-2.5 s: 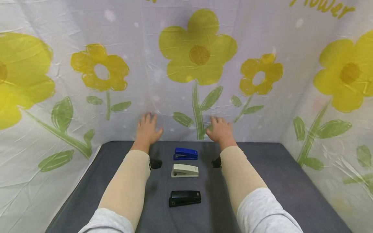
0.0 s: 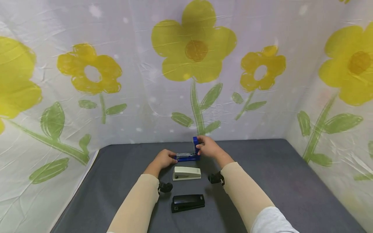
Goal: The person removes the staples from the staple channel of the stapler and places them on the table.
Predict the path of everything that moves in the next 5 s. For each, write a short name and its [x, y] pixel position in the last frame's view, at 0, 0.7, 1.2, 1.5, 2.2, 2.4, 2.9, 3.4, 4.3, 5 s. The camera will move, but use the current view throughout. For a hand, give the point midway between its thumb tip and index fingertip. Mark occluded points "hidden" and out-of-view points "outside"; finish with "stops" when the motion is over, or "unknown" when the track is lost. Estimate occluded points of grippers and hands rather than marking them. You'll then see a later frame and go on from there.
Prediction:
right hand: [193, 141] [203, 143] [210, 150] [210, 151] [202, 142] [197, 143] [189, 152] [187, 155] stops

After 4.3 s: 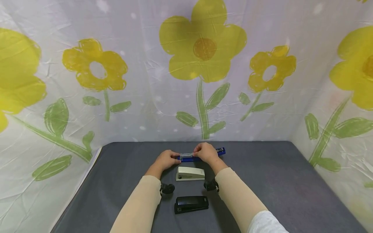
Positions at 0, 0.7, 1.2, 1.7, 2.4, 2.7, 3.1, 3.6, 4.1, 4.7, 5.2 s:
silver strip of staples: hidden hidden hidden [190, 155] [196, 149] [204, 144] [216, 140] [230, 142] [232, 151] [230, 158] [230, 157]
right hand: [190, 154] [189, 155] [190, 151] [189, 154] [195, 148] [203, 144] [215, 140] [228, 143] [232, 152] [230, 158] [229, 156]

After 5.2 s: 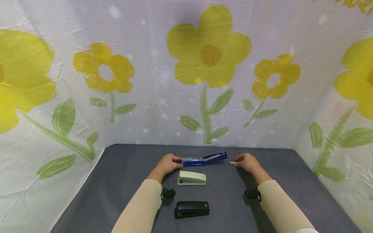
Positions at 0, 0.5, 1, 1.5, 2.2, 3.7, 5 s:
silver strip of staples: hidden hidden hidden hidden hidden [185, 158] [217, 145]
right hand: [231, 162] [232, 151] [221, 141] [200, 143] [191, 160] [184, 156] [216, 145]

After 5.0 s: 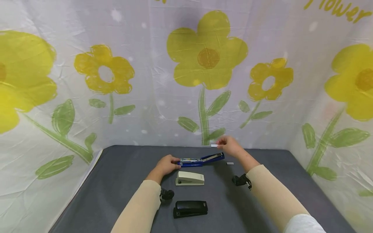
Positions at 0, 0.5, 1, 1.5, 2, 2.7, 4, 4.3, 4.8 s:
cream white stapler: [190, 179] [190, 179] [190, 179] [190, 179] [190, 179] [190, 179] [178, 178] [178, 178] [190, 182]
silver strip of staples: [214, 146] [232, 148] [242, 157] [240, 163] stops
left hand: [177, 163] [177, 162] [177, 162] [177, 162] [177, 162] [174, 164] [174, 182] stops
right hand: [213, 145] [230, 149] [241, 157] [240, 163] [239, 163] [233, 151] [176, 178] [176, 179] [180, 170]

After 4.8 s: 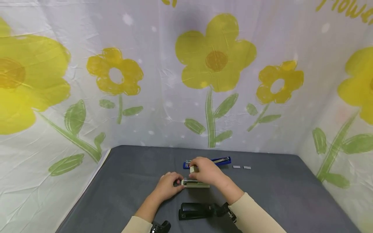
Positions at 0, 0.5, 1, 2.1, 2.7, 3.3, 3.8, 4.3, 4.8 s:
right hand: [186, 171] [201, 167] [216, 169] [219, 173] [203, 175] [197, 182] [194, 177] stops

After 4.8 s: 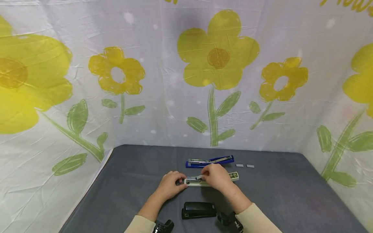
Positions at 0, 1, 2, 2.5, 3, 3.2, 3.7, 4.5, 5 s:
silver strip of staples: [199, 177] [211, 172] [234, 168] [245, 171] [242, 180] stops
right hand: [198, 176] [210, 171] [233, 168] [244, 171] [242, 179] [240, 181] [239, 180] [235, 163] [221, 163]

